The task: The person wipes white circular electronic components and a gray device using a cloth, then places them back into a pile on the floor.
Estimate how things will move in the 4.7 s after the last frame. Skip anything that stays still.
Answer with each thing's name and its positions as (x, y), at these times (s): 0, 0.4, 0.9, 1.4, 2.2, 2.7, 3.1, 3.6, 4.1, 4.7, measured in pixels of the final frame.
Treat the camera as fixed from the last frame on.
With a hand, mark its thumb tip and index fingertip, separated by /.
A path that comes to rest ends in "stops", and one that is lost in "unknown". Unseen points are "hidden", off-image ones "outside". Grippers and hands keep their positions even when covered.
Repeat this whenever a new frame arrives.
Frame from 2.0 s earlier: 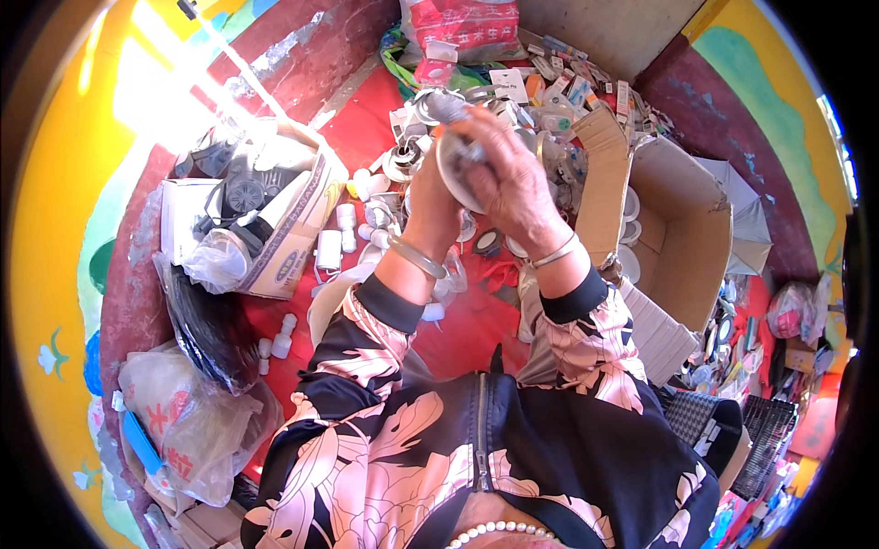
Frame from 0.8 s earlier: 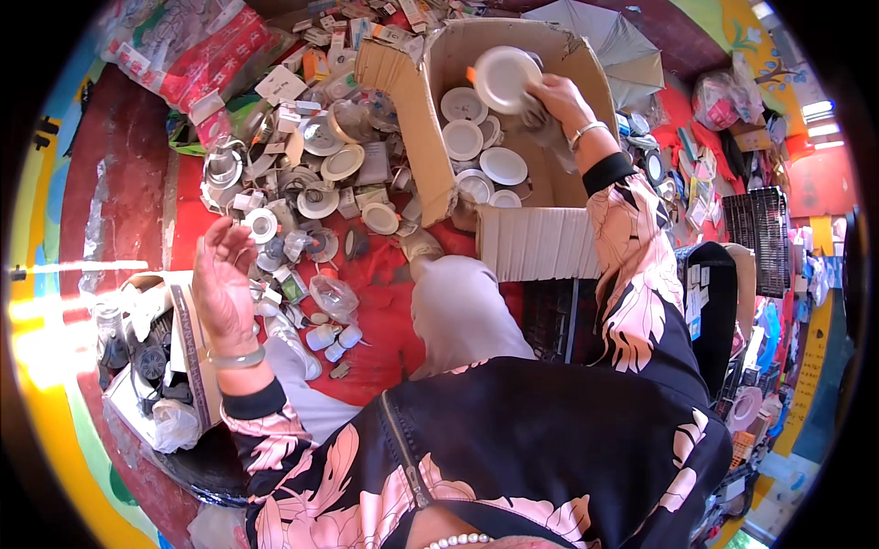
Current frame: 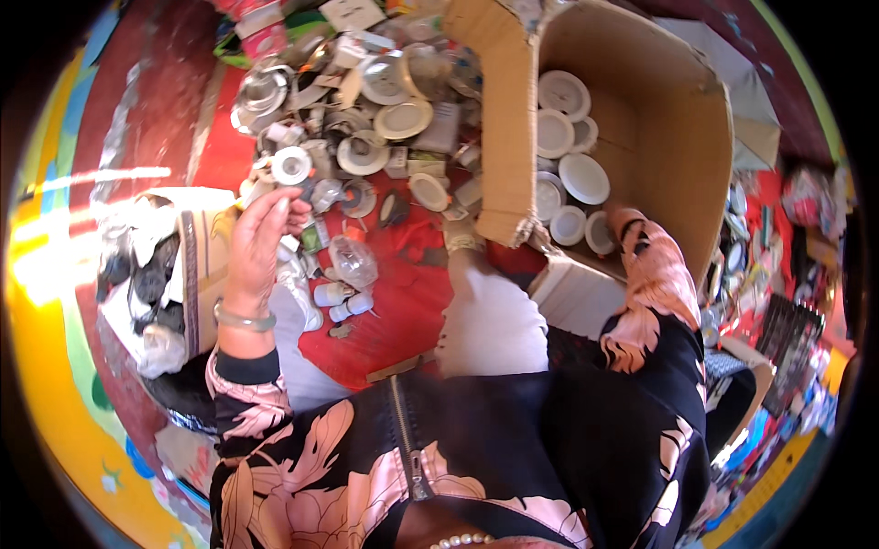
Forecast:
white round LED downlight: (600, 233) (584, 241) hidden hidden hidden hidden hidden hidden hidden hidden
white round LED downlight: (429, 191) (429, 191) (440, 189) (408, 192) (138, 353) (131, 304) (173, 330) (178, 371) (169, 387) (151, 358)
gray cloth: (620, 139) (606, 119) (519, 157) (457, 189) (272, 299) (170, 324) (200, 284) (216, 323) (213, 332) (193, 327)
left hand: (277, 203)/(296, 193) (188, 221)/(207, 232) (157, 263)/(171, 246) (151, 286)/(163, 273) (129, 288)/(157, 229) (177, 258)/(170, 220) (218, 287)/(192, 232) (171, 292)/(204, 250) (162, 312)/(195, 261) (171, 289)/(167, 256)
right hand: (609, 220)/(615, 219) (583, 90)/(583, 95) (461, 186)/(464, 183) (427, 174)/(430, 165) (235, 230)/(231, 225) (185, 328)/(152, 288) (206, 266)/(169, 258) (195, 284)/(165, 275) (194, 298)/(163, 284) (199, 318)/(168, 315)

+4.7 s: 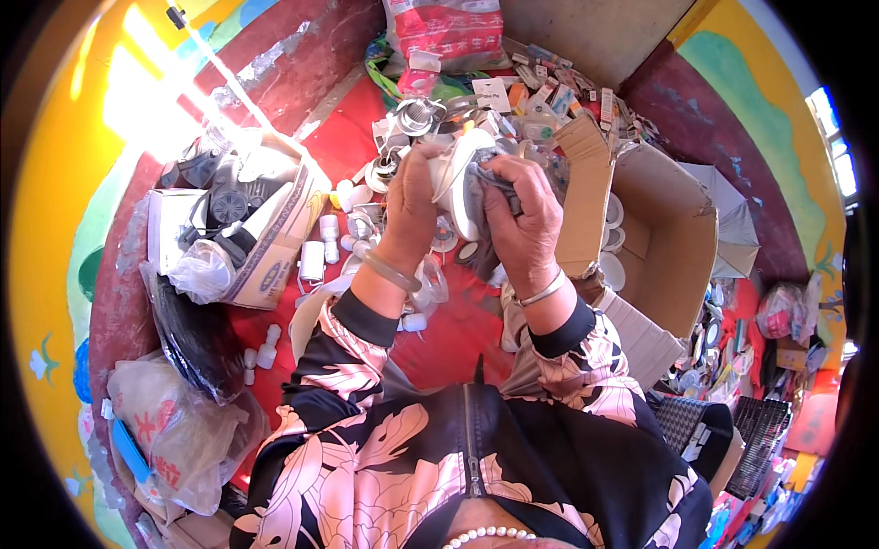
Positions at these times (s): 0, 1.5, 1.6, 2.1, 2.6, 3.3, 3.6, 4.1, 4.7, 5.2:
white round LED downlight: (457, 181) (445, 171) (455, 174) (448, 170) (396, 162) (427, 177) (434, 174) (451, 207) (430, 174) (472, 151)
gray cloth: (488, 192) (564, 174) (538, 187) (442, 171) (542, 186) (459, 235) (467, 227) (498, 220) (458, 242) (542, 166)
left hand: (443, 169)/(442, 150) (457, 184)/(442, 149) (465, 185)/(451, 149) (432, 176)/(440, 162) (392, 155)/(396, 130) (418, 166)/(429, 142) (447, 178)/(431, 155) (471, 211)/(471, 171) (400, 143)/(428, 136) (428, 146)/(469, 142)
right hand: (487, 192)/(489, 171) (599, 160)/(578, 128) (566, 150)/(549, 124) (444, 222)/(415, 184) (583, 147)/(557, 122) (469, 183)/(464, 170) (477, 181)/(474, 167) (489, 187)/(502, 154) (467, 192)/(464, 173) (496, 199)/(492, 183)

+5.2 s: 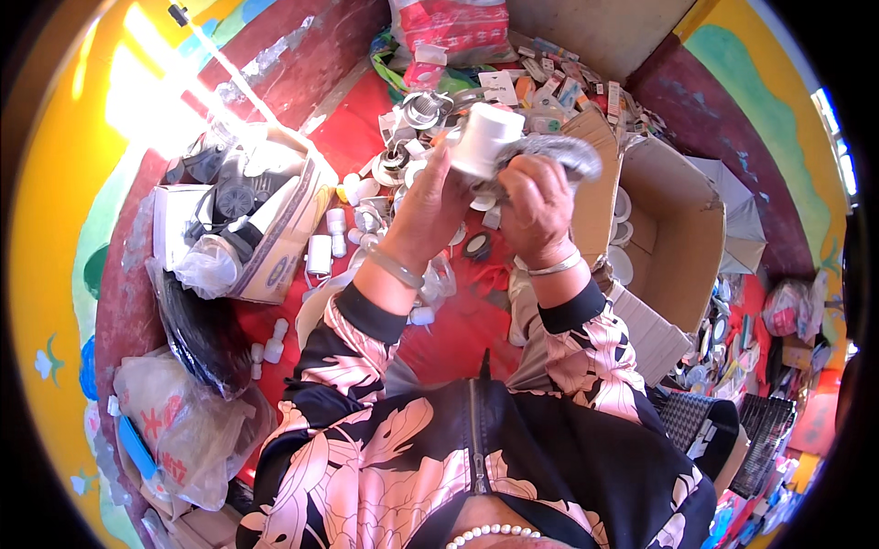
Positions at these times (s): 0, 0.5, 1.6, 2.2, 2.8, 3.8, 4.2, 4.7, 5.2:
white round LED downlight: (482, 143) (442, 151) (487, 158) (482, 181) (478, 220) (472, 230) (469, 223) (474, 223) (453, 188)
gray cloth: (552, 158) (504, 192) (554, 170) (555, 177) (519, 217) (511, 229) (510, 231) (507, 240) (491, 240)
left hand: (438, 138)/(478, 134) (427, 141)/(446, 121) (479, 176)/(479, 134) (453, 154)/(469, 146) (468, 179)/(481, 176) (474, 192)/(484, 188) (464, 180)/(475, 174) (464, 180)/(476, 177) (422, 154)/(434, 144)
right hand: (507, 191)/(503, 174) (525, 175)/(519, 147) (595, 136)/(575, 122) (591, 140)/(567, 130) (506, 183)/(502, 173) (500, 190)/(484, 184) (502, 192)/(486, 183) (497, 188)/(481, 184) (493, 212)/(470, 176)

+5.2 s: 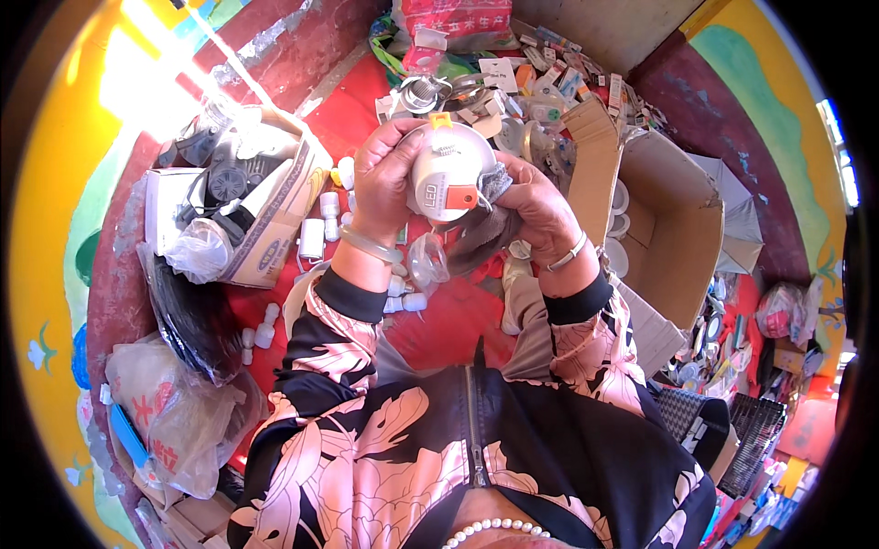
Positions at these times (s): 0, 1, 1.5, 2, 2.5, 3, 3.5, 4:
white round LED downlight: (449, 172) (438, 144) (471, 178) (439, 151) (451, 157) (477, 181) (492, 171) (475, 137)
gray cloth: (486, 226) (482, 196) (485, 232) (450, 223) (469, 218) (530, 188) (543, 173) (496, 149)
left hand: (418, 136)/(430, 126) (403, 127)/(413, 116) (443, 139)/(455, 133) (402, 136)/(407, 124) (410, 131)/(420, 123) (424, 122)/(441, 118) (453, 156)/(469, 145) (463, 153)/(471, 137)
right hand: (490, 198)/(466, 160) (513, 143)/(486, 142) (500, 151)/(487, 149) (467, 172)/(463, 152) (484, 159)/(477, 142) (525, 174)/(499, 139) (552, 141)/(543, 112) (494, 151)/(507, 111)

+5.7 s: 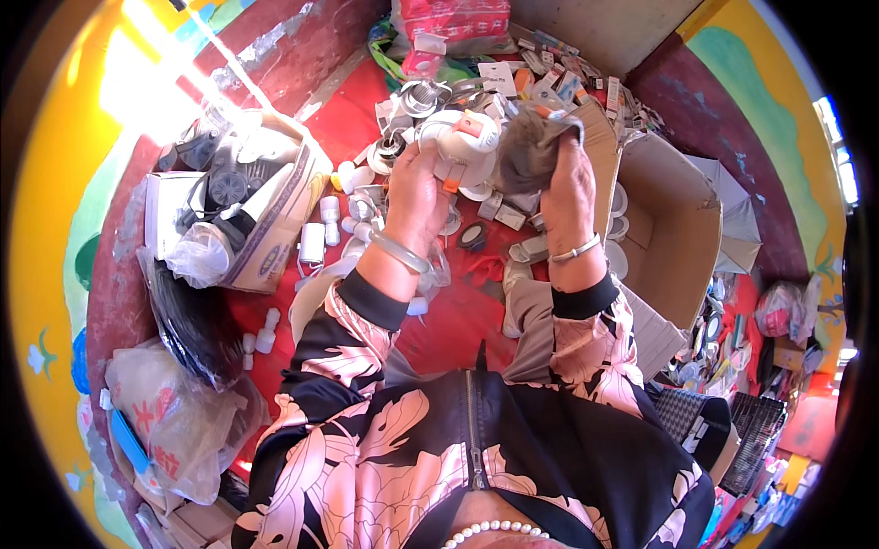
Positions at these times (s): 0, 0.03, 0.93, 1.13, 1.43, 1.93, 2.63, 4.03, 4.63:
white round LED downlight: (460, 148) (461, 151) (453, 140) (456, 140) (457, 139) (450, 132) (427, 123) (471, 141) (490, 168)
gray cloth: (533, 151) (527, 140) (552, 162) (513, 167) (492, 184) (487, 149) (516, 191) (562, 168) (539, 176)
left hand: (436, 140)/(453, 131) (437, 140)/(455, 133) (418, 135)/(440, 120) (426, 134)/(450, 113) (419, 124)/(437, 106) (417, 130)/(434, 112) (397, 133)/(413, 116) (432, 135)/(447, 123) (468, 171)/(478, 151)
right hand: (546, 133)/(527, 117) (534, 135)/(517, 115) (594, 134)/(588, 113) (520, 172)/(515, 126) (508, 175)/(516, 119) (491, 183)/(494, 116) (566, 139)/(531, 117) (599, 137)/(587, 119) (532, 158)/(544, 137)

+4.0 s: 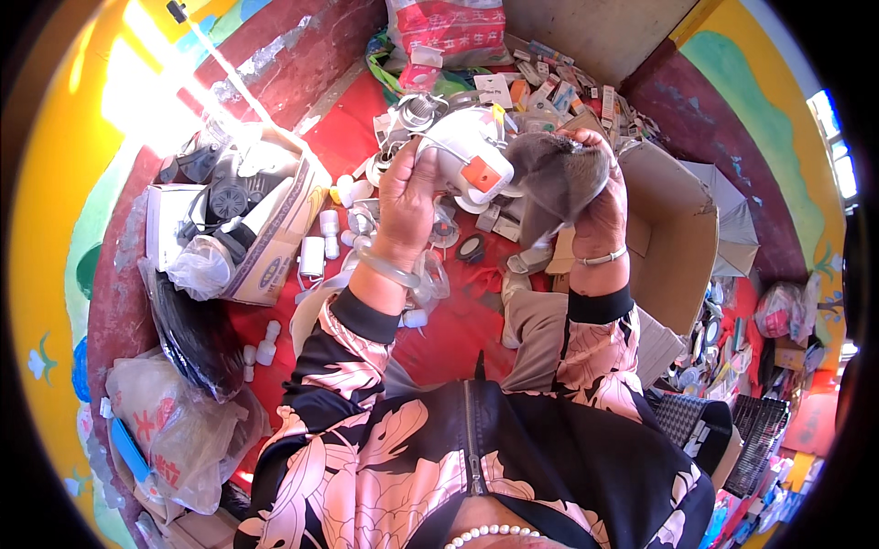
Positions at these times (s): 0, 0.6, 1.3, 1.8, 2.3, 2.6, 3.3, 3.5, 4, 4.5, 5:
white round LED downlight: (467, 156) (486, 182) (499, 191) (493, 190) (453, 158) (460, 160) (484, 183) (466, 170) (422, 158) (408, 147) (409, 144)
gray cloth: (556, 181) (534, 189) (529, 218) (519, 225) (541, 207) (518, 202) (526, 207) (508, 201) (531, 195) (506, 243) (571, 163)
left hand: (429, 151)/(444, 139) (465, 186)/(474, 166) (485, 210)/(501, 188) (474, 199)/(487, 182) (409, 147)/(425, 131) (421, 146)/(439, 136) (443, 157)/(467, 154) (429, 150)/(449, 143) (393, 151)/(404, 141) (383, 147)/(390, 130) (374, 145)/(391, 130)
right hand: (592, 149)/(580, 131) (527, 172)/(538, 151) (522, 168)/(509, 161) (514, 173)/(506, 161) (554, 161)/(546, 145) (520, 161)/(514, 154) (524, 187)/(510, 165) (506, 169)/(498, 158) (544, 180)/(547, 163) (522, 202)/(524, 214) (654, 158)/(627, 136)

